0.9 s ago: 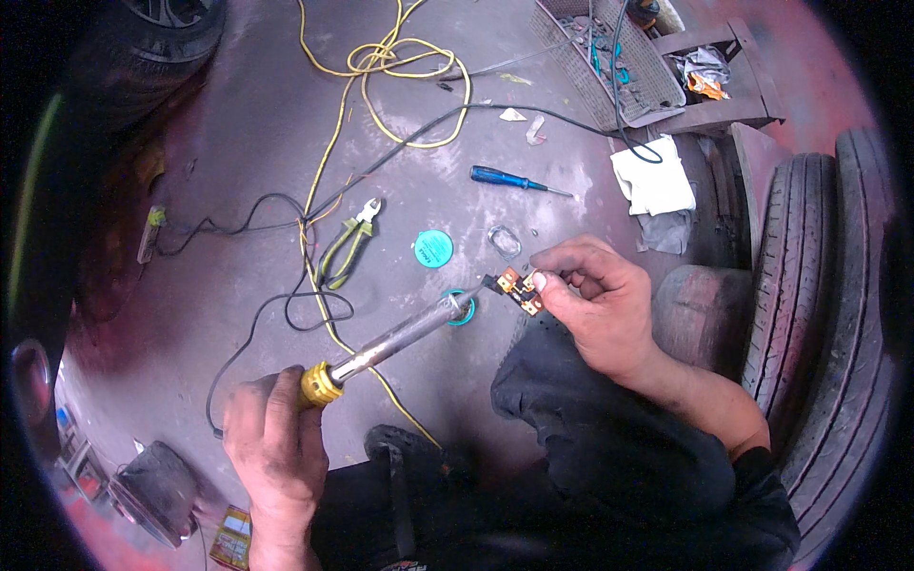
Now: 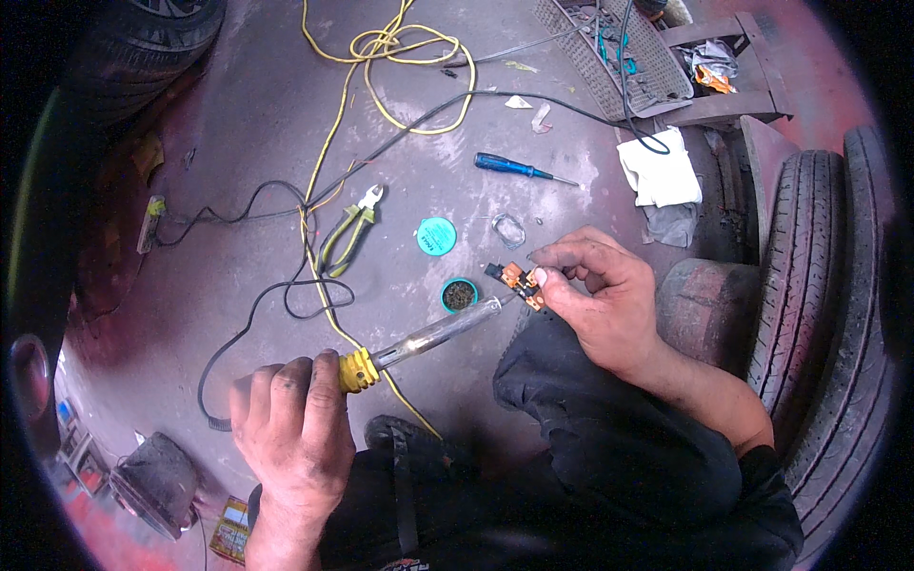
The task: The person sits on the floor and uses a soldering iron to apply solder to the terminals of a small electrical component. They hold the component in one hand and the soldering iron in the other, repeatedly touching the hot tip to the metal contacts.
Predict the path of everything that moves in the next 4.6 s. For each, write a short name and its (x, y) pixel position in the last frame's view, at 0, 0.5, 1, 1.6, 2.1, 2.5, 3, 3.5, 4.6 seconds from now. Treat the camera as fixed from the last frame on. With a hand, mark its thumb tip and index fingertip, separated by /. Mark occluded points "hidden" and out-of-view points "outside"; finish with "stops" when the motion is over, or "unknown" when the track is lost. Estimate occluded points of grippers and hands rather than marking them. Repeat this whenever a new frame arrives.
yellow-handled soldering iron: (383, 358) (380, 357) (287, 346) (302, 317) (316, 304) (308, 306) (298, 306) (293, 303) (291, 284)
small black and copper electrical component: (518, 283) (518, 283) (512, 265) (375, 316) stops
left hand: (329, 393)/(326, 352) (333, 393)/(327, 353) (310, 387)/(288, 372) (355, 342)/(362, 336) (365, 346)/(365, 349) (365, 353)/(366, 341) (362, 350)/(358, 338) (351, 345)/(358, 333) (354, 338)/(349, 325)
right hand: (544, 279)/(539, 261) (543, 279)/(536, 259) (542, 256)/(533, 242) (400, 318)/(400, 307) (392, 328)/(379, 303) (401, 325)/(392, 299) (395, 359)/(384, 299) (404, 353)/(390, 303) (412, 345)/(391, 334)

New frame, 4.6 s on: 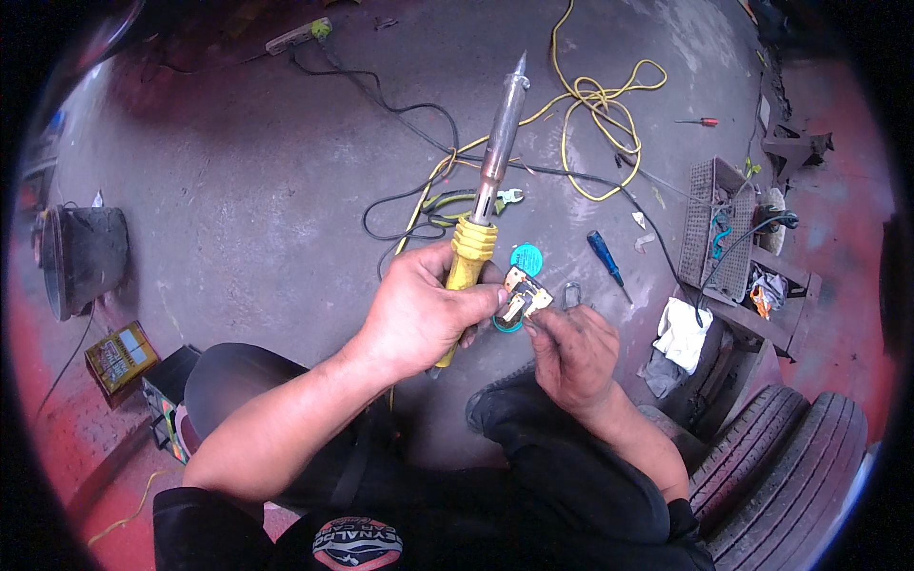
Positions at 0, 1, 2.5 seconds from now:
yellow-handled soldering iron: (481, 214) (457, 226) (410, 255)
small black and copper electrical component: (524, 295) (510, 301) (560, 278)
left hand: (505, 295)/(496, 281) (490, 298)/(482, 298) (390, 296)/(386, 248)
right hand: (524, 330)/(533, 313) (520, 346)/(520, 331) (585, 283)/(559, 277)

